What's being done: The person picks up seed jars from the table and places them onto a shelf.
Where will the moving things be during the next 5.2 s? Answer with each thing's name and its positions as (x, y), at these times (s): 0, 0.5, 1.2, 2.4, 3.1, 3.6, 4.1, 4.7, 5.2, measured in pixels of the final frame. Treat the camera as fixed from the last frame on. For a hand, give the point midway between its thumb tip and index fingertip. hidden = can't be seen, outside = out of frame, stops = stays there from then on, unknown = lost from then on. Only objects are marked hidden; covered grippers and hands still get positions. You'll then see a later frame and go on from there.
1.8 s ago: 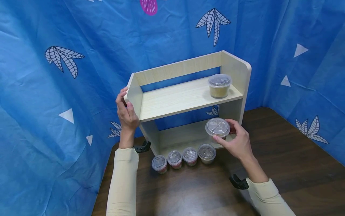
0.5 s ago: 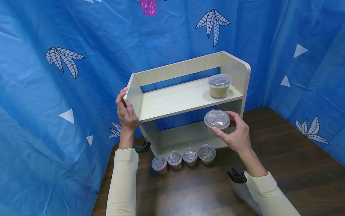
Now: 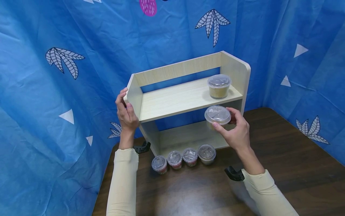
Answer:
clear lidded jar of yellow seeds: (218, 119) (215, 116) (213, 108) (207, 103) (202, 100) (199, 98) (197, 96) (194, 95) (193, 94)
right hand: (222, 117) (219, 113) (217, 105) (211, 98) (205, 96) (203, 93) (201, 92) (198, 92) (197, 91)

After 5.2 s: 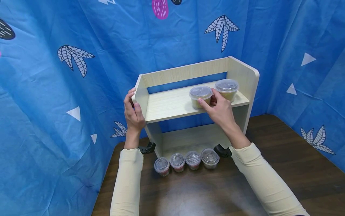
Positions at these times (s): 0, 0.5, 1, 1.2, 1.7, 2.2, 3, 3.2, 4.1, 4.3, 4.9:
right hand: (205, 94) (206, 93) (206, 93) (208, 94) (213, 100) (220, 111) (227, 129) (227, 132) (226, 141) (225, 142) (224, 145)

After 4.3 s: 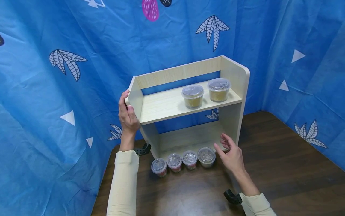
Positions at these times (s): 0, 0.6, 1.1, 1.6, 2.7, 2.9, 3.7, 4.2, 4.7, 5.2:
right hand: (219, 140) (219, 143) (218, 145) (217, 146) (215, 150) (214, 151) (211, 153) (209, 154) stops

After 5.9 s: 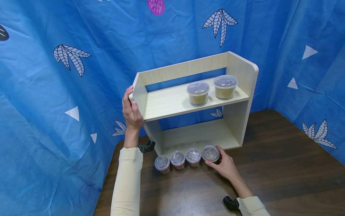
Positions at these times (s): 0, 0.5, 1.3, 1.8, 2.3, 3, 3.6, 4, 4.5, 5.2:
clear lidded jar of yellow seeds: (210, 155) (211, 155) (212, 154) (212, 152) (212, 149) (213, 147) (212, 145) (212, 143) (211, 141) (209, 139)
right hand: (212, 155) (212, 155) (213, 154) (213, 152) (214, 149) (215, 147) (214, 145) (214, 143) (213, 141) (212, 138)

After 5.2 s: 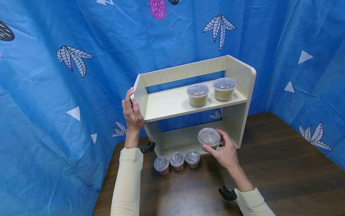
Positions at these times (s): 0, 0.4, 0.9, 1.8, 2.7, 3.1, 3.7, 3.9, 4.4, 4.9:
clear lidded jar of yellow seeds: (209, 139) (207, 137) (204, 135) (200, 130) (195, 125) (193, 123) (189, 119) (188, 118) (185, 114) (182, 112)
right hand: (211, 139) (209, 137) (206, 134) (202, 129) (197, 124) (195, 122) (191, 118) (189, 117) (187, 113) (183, 110)

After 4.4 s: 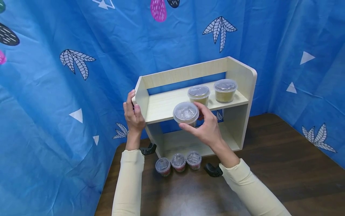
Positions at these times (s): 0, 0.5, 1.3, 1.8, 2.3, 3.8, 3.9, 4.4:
clear lidded jar of yellow seeds: (186, 116) (182, 113) (179, 110) (178, 109) (176, 108) (170, 105) stops
right hand: (188, 114) (184, 111) (182, 107) (181, 107) (178, 105) (171, 102) stops

